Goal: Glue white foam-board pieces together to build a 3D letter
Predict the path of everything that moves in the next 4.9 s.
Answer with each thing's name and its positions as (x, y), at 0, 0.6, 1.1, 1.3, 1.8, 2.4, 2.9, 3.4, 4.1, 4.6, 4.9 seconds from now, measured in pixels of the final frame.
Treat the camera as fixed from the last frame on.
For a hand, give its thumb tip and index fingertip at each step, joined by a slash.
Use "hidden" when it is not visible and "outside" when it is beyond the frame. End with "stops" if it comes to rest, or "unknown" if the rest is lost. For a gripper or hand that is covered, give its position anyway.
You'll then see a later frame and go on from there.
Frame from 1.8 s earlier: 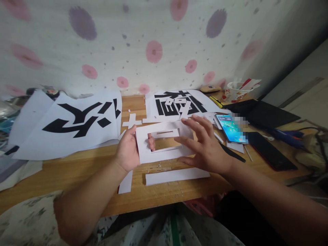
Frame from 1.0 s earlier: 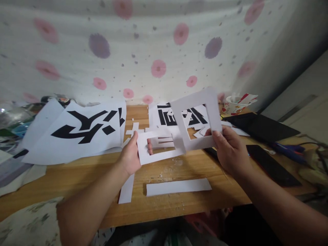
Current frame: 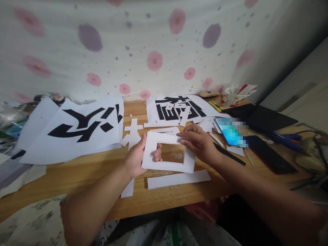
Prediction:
white rectangular foam frame: (168, 151) (170, 154) (169, 152) (168, 149) (171, 149) (171, 150) (169, 147) (170, 145) (170, 140) (171, 143) (178, 153)
white rectangular foam frame: (169, 152) (171, 156) (169, 152) (168, 150) (171, 149) (171, 150) (169, 148) (170, 145) (170, 140) (171, 143) (178, 152)
left hand: (144, 133)/(160, 147) (148, 134)/(162, 150) (142, 134)/(159, 153) (163, 150)/(162, 150) (161, 158)/(161, 158) (161, 158)/(160, 157) (159, 157)/(158, 157) (161, 156)/(159, 156) (163, 153)/(167, 152) (164, 156)/(169, 155) (162, 158)/(170, 149)
right hand: (181, 141)/(176, 136) (180, 148)/(174, 137) (181, 144)/(183, 138) (183, 143)/(186, 141) (185, 147)/(185, 140) (186, 147)/(184, 139) (187, 143)/(186, 141) (188, 140)/(186, 128) (186, 143)/(185, 140) (191, 137)/(187, 140) (188, 143)/(190, 135)

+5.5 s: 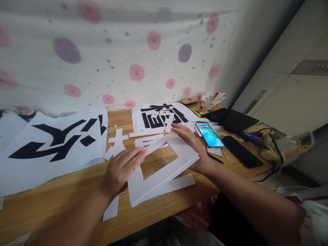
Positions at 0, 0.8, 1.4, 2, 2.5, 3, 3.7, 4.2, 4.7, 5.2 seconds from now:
white rectangular foam frame: (161, 166) (161, 167) (166, 165) (159, 160) (156, 159) (129, 136) (126, 131) (137, 142) (151, 146) (150, 148)
white rectangular foam frame: (161, 165) (161, 165) (166, 164) (159, 160) (156, 159) (129, 135) (126, 131) (137, 142) (151, 145) (150, 147)
white foam piece with two slots: (149, 142) (149, 142) (149, 142) (149, 142) (149, 142) (149, 143) (151, 144) (160, 169) (163, 170) (163, 170)
left hand: (139, 161)/(149, 151) (142, 166)/(150, 151) (152, 175)/(161, 164) (143, 155)/(141, 157) (141, 153)/(138, 153) (112, 134)/(110, 136) (110, 134)/(107, 136) (125, 140)/(121, 141) (141, 142)/(138, 142) (136, 147)/(135, 144)
right hand: (173, 168)/(173, 131) (194, 170)/(173, 135) (179, 160)/(175, 156) (171, 156)/(173, 156) (169, 154)/(174, 158) (158, 150)/(153, 148) (157, 152)/(148, 138) (172, 178)/(158, 160) (168, 149)/(166, 141) (167, 152)/(165, 146)

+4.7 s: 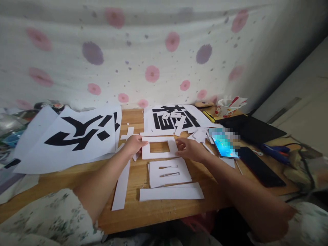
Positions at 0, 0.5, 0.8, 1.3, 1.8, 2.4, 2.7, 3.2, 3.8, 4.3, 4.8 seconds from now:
small white foam squares with hole: (172, 116) (172, 116) (172, 116) (169, 115) (165, 117) (159, 143) (153, 144) (179, 153) (198, 156) (200, 154) (195, 166)
left hand: (150, 142)/(147, 142) (145, 146)/(144, 143) (148, 158)/(146, 157) (146, 157)/(146, 157) (145, 157)/(147, 157) (148, 159)/(145, 158) (147, 146)/(148, 150) (171, 156)/(167, 158) (189, 155)/(189, 155) (194, 153)/(189, 154) (188, 154)/(191, 161)
right hand: (176, 152)/(175, 144) (175, 156)/(173, 149) (176, 155)/(176, 151) (173, 117)/(173, 114) (166, 119)/(162, 117) (164, 147)/(155, 138) (157, 150)/(149, 139) (188, 152)/(185, 152) (205, 155)/(202, 157) (207, 152)/(201, 151) (198, 172)/(195, 151)

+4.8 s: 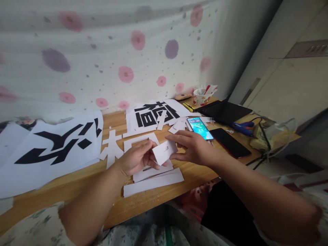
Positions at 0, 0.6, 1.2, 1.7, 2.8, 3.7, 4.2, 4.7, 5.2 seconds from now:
small white foam squares with hole: (164, 152) (150, 139) (151, 143) (149, 147) (154, 154) (150, 147) (153, 147) (151, 148) (155, 149)
left hand: (156, 142)/(163, 149) (150, 147)/(152, 137) (151, 151)/(153, 141) (150, 153)/(154, 143) (150, 154)/(156, 149) (156, 159)/(153, 144) (157, 160)/(150, 141) (152, 147)/(154, 142) (155, 149)/(155, 148)
right hand: (170, 156)/(165, 139) (165, 137)/(163, 147) (162, 142)/(167, 151) (156, 157)/(159, 141) (160, 166)/(148, 143) (149, 161)/(153, 137) (151, 164)/(154, 134) (160, 158)/(151, 134) (162, 157)/(151, 138)

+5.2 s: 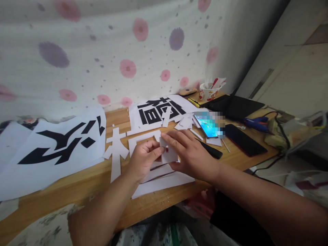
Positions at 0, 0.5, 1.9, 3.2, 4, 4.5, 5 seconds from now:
small white foam squares with hole: (168, 149) (166, 147) (168, 150) (104, 138) (83, 137) (89, 137) (93, 137)
white foam strip with small tab: (167, 116) (167, 116) (167, 116) (142, 123) (114, 137) (125, 131) (129, 129)
thin white foam strip: (145, 129) (145, 129) (145, 129) (145, 129) (133, 132) (127, 133) (130, 131)
left hand: (165, 148)/(164, 147) (161, 146)/(160, 150) (165, 153)/(165, 155) (99, 134)/(101, 137) (80, 134)/(80, 137) (85, 133)/(87, 136) (91, 134)/(92, 137)
right hand: (172, 156)/(160, 137) (167, 147)/(168, 146) (170, 148)/(174, 149) (161, 118)/(156, 117) (121, 136)/(119, 132) (135, 134)/(129, 125) (141, 130)/(135, 124)

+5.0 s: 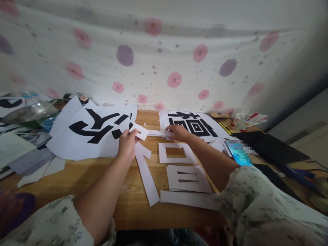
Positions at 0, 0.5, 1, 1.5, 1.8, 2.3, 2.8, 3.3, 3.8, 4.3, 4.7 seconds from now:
small white foam squares with hole: (139, 132) (159, 143) (188, 166) (215, 170) (225, 177) (215, 169) (210, 169) (212, 169) (212, 170) (214, 171) (214, 172)
white foam strip with small tab: (160, 133) (176, 139) (180, 140) stops
thin white foam strip: (160, 135) (176, 141) (180, 142) stops
left hand: (139, 129)/(138, 131) (160, 139)/(157, 142) (190, 160)/(187, 160) (208, 165)/(206, 159) (215, 173)/(214, 167) (215, 191)/(208, 154) (206, 179)/(209, 155) (210, 180)/(216, 163) (209, 182)/(210, 155) (209, 182)/(211, 155) (210, 184)/(212, 158)
right hand: (171, 138)/(166, 131) (184, 142)/(179, 135) (193, 167)/(192, 168) (221, 171)/(217, 175) (233, 179)/(225, 180) (223, 171)/(220, 175) (216, 170)/(216, 176) (217, 171)/(215, 176) (219, 173)/(218, 177) (222, 177)/(219, 179) (223, 177)/(220, 180)

